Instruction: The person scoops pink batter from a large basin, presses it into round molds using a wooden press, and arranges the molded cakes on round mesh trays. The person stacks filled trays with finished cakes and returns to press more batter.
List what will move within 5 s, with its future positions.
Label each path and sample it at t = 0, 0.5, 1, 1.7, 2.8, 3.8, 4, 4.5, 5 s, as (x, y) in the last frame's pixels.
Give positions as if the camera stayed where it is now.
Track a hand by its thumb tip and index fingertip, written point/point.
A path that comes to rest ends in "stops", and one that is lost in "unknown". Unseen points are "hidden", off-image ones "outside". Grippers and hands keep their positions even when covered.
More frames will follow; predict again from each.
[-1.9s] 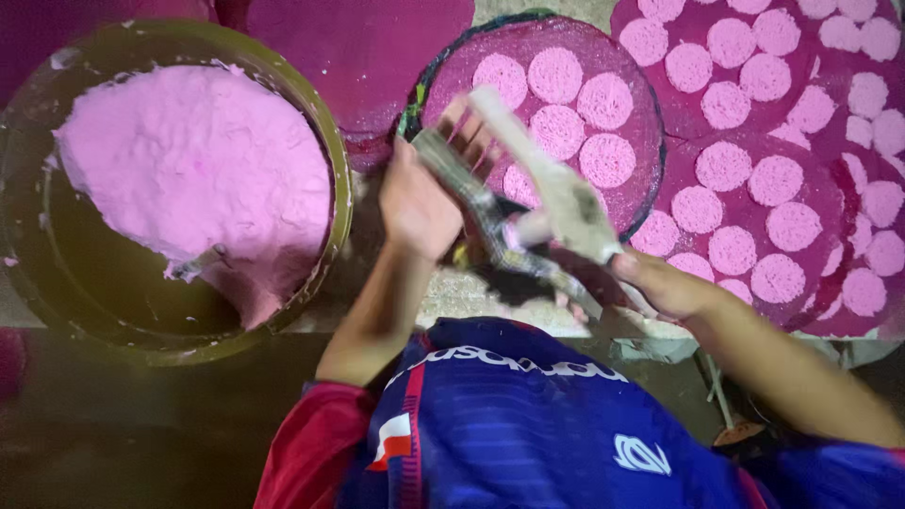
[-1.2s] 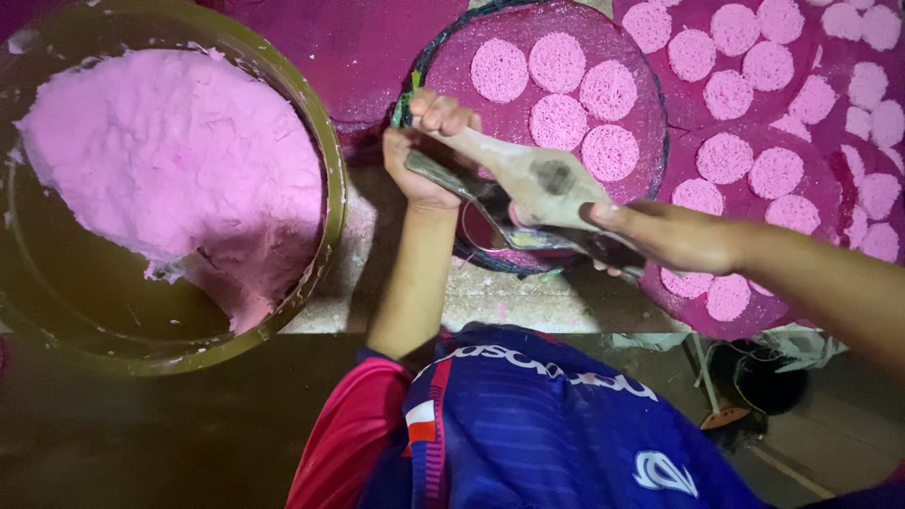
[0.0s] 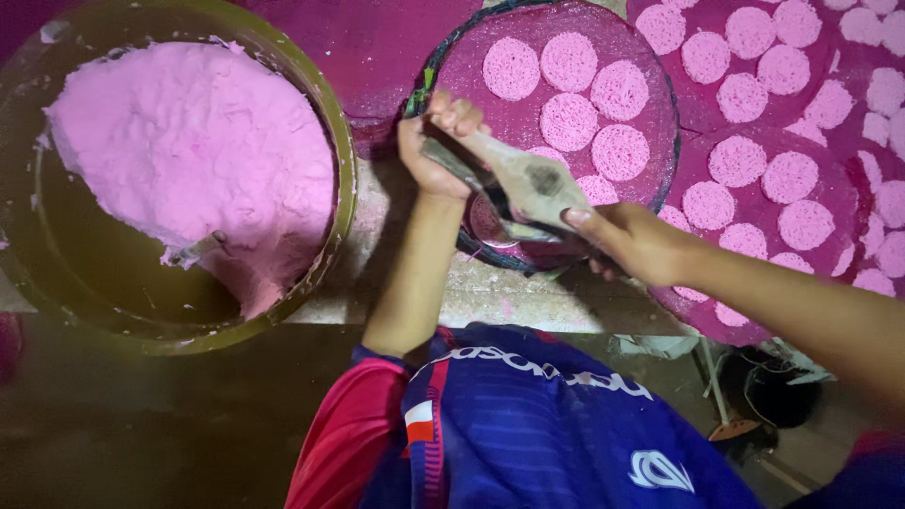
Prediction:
wooden batter press with brass nozzle: (532, 191) (531, 171) (662, 163) (718, 193) (493, 98) (511, 82) (506, 78) (535, 78) (719, 133)
small white ring mold: (495, 221) (495, 221) (501, 216) (490, 126) (494, 123) (494, 123) (494, 123) (494, 123) (475, 117)
left hand: (415, 114)/(434, 114) (416, 85)/(438, 89) (503, 254)/(488, 169) (494, 164)/(465, 81) (352, 18)/(389, 47) (390, 13)/(415, 38) (383, 2)/(411, 26) (466, 101)/(473, 71) (481, 162)/(447, 82)
right hand: (575, 211)/(585, 252) (566, 200)/(581, 224) (702, 254)/(627, 221) (730, 264)/(672, 223) (527, 113)/(542, 141) (547, 100)/(572, 115) (541, 91)/(560, 111) (578, 104)/(565, 109) (738, 195)/(683, 177)

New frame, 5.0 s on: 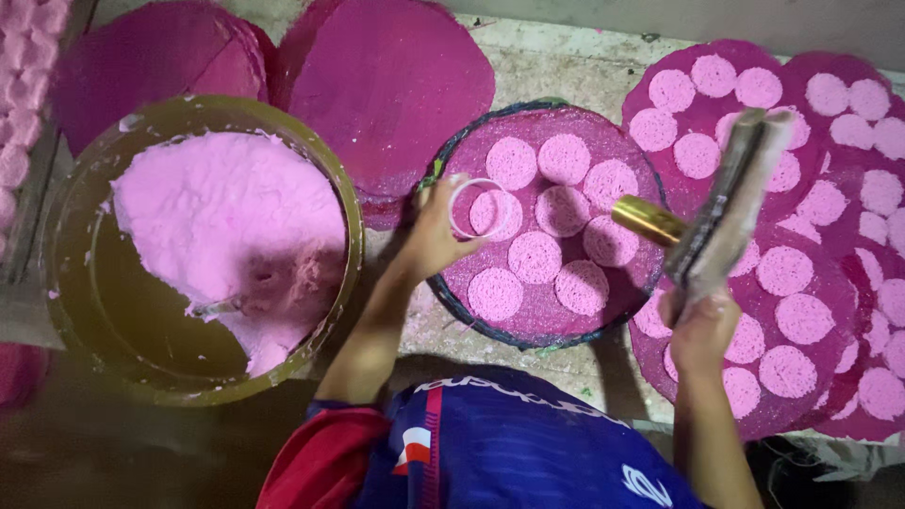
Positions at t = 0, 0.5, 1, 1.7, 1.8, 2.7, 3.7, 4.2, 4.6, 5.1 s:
wooden batter press with brass nozzle: (707, 240) (721, 260) (674, 261) outside outside (73, 255) (98, 271) (158, 294) (116, 288) (66, 274)
small white ring mold: (479, 209) (456, 250) (460, 253) (458, 233) stops
batter-coated metal spatula: (216, 307) (216, 307) (216, 307) (216, 307) (216, 307) (187, 295) (197, 273) (104, 311) (83, 301) (46, 278)
left hand: (485, 246)/(458, 176) (458, 280)/(441, 214) (461, 277)/(426, 224) outside/(299, 507) outside/(238, 503) (128, 278)/(128, 277) (133, 273)/(81, 251) (167, 289)/(164, 255) (156, 302)/(126, 261) (100, 265)/(73, 248)
right hand: (724, 303)/(677, 275) (738, 320)/(684, 297) (668, 311)/(652, 321) outside/(416, 481) outside/(385, 501) (246, 287)/(225, 272) (278, 263)/(252, 244) (160, 324)/(126, 302) (132, 311)/(102, 282) (123, 277)/(95, 256)

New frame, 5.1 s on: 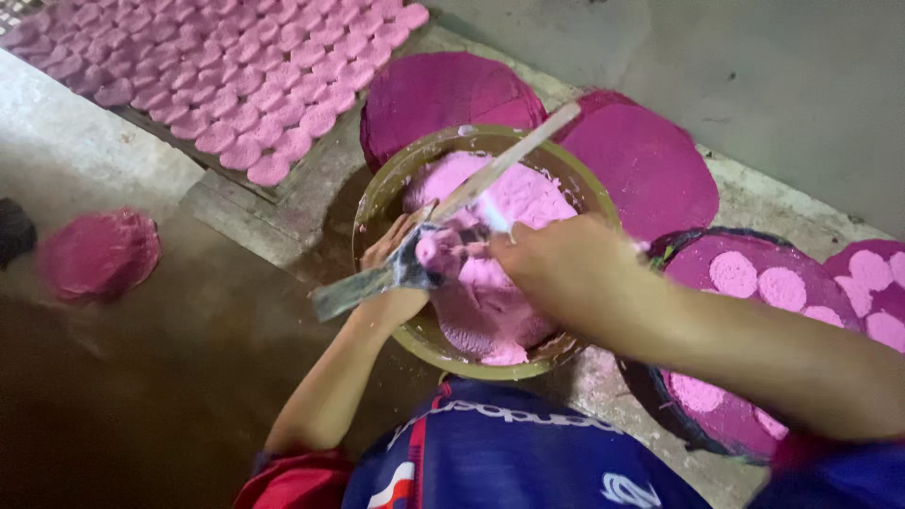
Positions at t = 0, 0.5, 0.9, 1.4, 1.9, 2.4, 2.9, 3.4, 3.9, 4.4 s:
wooden batter press with brass nozzle: (424, 243) (381, 227) (383, 207) (364, 171) (725, 394) (842, 489) outside (887, 496) (823, 467) (758, 410)
round tray with dark wrapped rim: (742, 342) (742, 342) (742, 342) (742, 342) (742, 342) (742, 342) (705, 351) (726, 352) (769, 361) (769, 361)
magenta mesh sheet with pink cakes: (754, 318) (754, 318) (754, 318) (754, 318) (754, 318) (754, 318) (716, 353) (736, 351) (782, 358) (782, 358)
batter-coated metal spatula: (474, 249) (417, 207) (448, 207) (442, 299) (463, 323) (484, 346) stops
left hand: (445, 246)/(446, 228) (399, 219)/(394, 203) (412, 208)/(396, 179) (391, 221)/(389, 208) (640, 395)/(646, 363) (774, 495)/(786, 470) (653, 283)/(655, 275) (636, 362)/(622, 333) (711, 323)/(767, 335) (654, 305)/(667, 308)
right hand: (535, 272)/(513, 248) (499, 264)/(471, 217) (491, 257)/(479, 227) (498, 308)/(476, 277) (856, 426)/outside outside/(887, 444) outside outside (842, 488)/(782, 508) (795, 439)/(766, 477)

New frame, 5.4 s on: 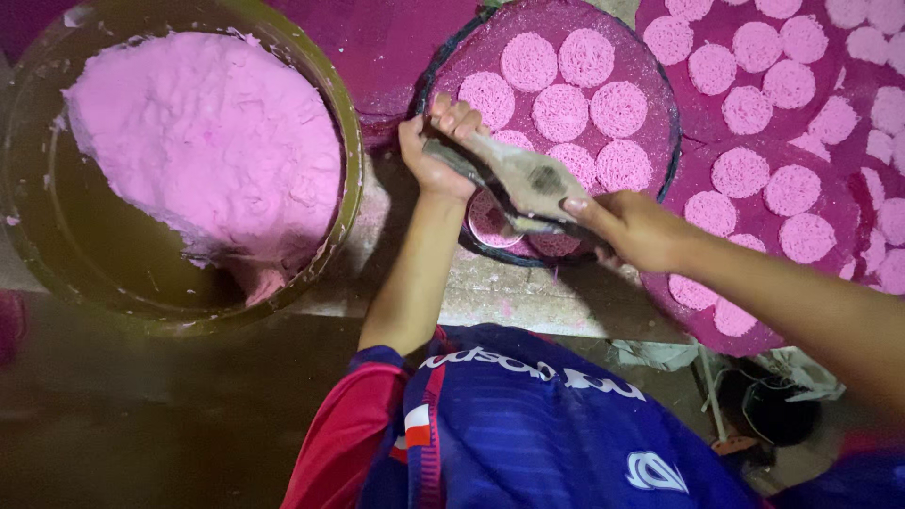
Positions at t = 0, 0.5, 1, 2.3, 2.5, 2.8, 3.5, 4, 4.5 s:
wooden batter press with brass nozzle: (533, 187) (517, 169) outside (337, 41) stops
small white ring mold: (495, 219) (495, 219) (495, 219) (396, 252) (394, 254) (404, 249) stops
magenta mesh sheet with pink cakes: (556, 127) (556, 127) (556, 127) (556, 127) (557, 139) (555, 138) (555, 133) (649, 123) (829, 25)
left hand: (419, 111)/(434, 116) (391, 79)/(421, 90) (406, 250)/(390, 212) (422, 272)/(372, 230) (419, 266)/(369, 228) (457, 171)/(435, 136) (453, 118)/(451, 99) (558, 88)/(568, 38) outside
right hand: (568, 202)/(587, 243) (557, 191)/(556, 196) (399, 28)/outside (661, 175)/(668, 164) (649, 144)/(665, 132) (644, 123)/(663, 119) (660, 104)/(663, 101) (767, 65)/(754, 64) outside

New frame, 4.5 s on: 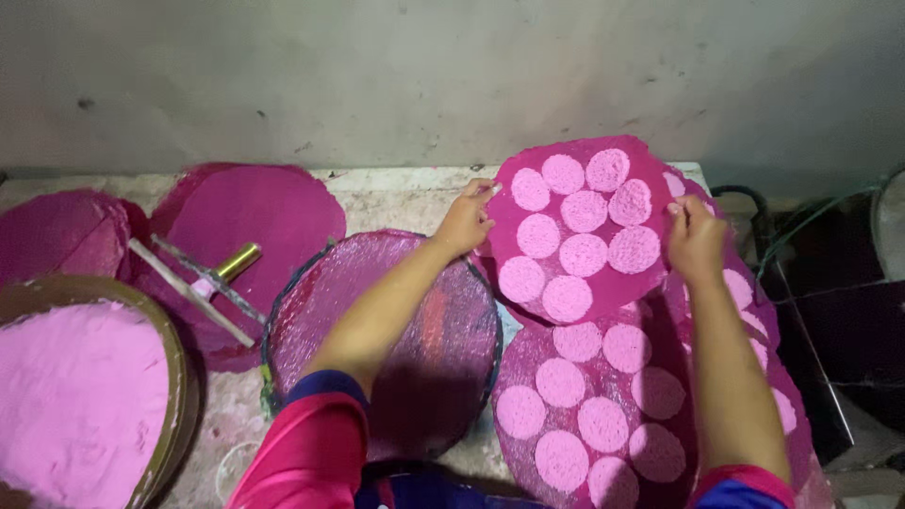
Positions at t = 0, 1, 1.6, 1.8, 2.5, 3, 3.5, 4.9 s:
round tray with dark wrapped rim: (382, 346) (389, 349) (378, 357) (372, 365) (412, 327) stops
magenta mesh sheet with pink cakes: (581, 230) (515, 235) stops
domed metal lid with red handle: (891, 226) (891, 226) (891, 226) (891, 226) (891, 226) (891, 226) outside outside
left hand: (495, 221)/(508, 181) (396, 250)/(384, 220) (283, 416)/(250, 383) (287, 430)/(257, 396) outside outside (698, 456)/(699, 441) outside
right hand: (674, 201)/(673, 197) (604, 296)/(606, 281) (462, 440)/(463, 421) (420, 489)/(421, 470) outside outside outside outside

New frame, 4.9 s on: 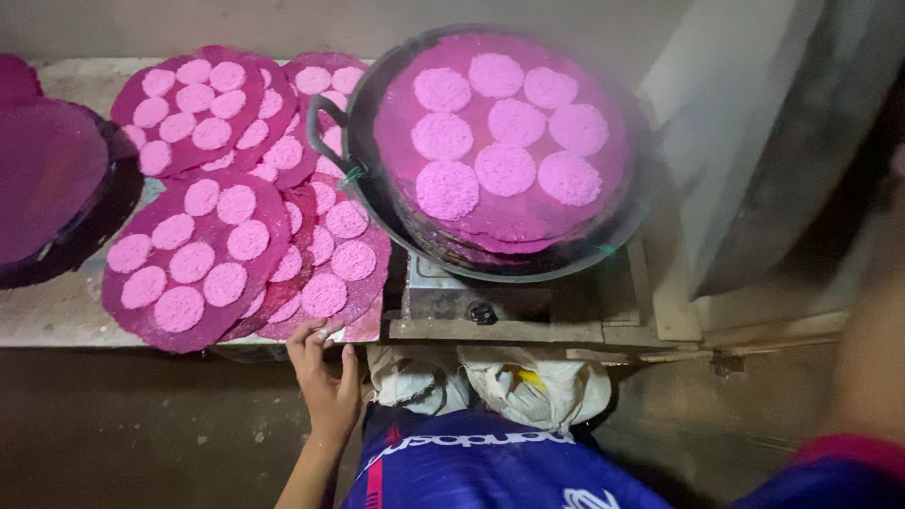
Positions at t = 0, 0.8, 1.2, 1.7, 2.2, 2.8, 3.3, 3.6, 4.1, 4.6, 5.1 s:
domed metal lid with red handle: (735, 141) (687, 172) (679, 178) (675, 151) (675, 151) (675, 151) (675, 151) (675, 151) (675, 151) (675, 151) hidden
magenta mesh sheet with steamed pink cakes: (502, 134) (502, 134) (502, 134) (502, 134) (502, 134) (502, 134) (502, 134) (502, 134) (502, 134) (504, 150) (478, 111)
left hand: (348, 347)/(336, 327) (359, 366)/(348, 347) (376, 346)/(363, 332) (360, 293)/(354, 272) (345, 263)/(340, 244) (329, 263)/(326, 256) (317, 266)/(321, 270) (309, 259)/(316, 262) (305, 277)/(298, 262) stops
right hand: outside/(882, 105) (762, 143)/(765, 158) (736, 159)/(749, 165) (761, 192)/(770, 181) (658, 298)/(665, 299) (557, 193)/(568, 193) (566, 162)/(578, 160) (573, 161)/(584, 159) (543, 218)/(553, 215) (502, 246)/(510, 240) (550, 157)/(556, 138)

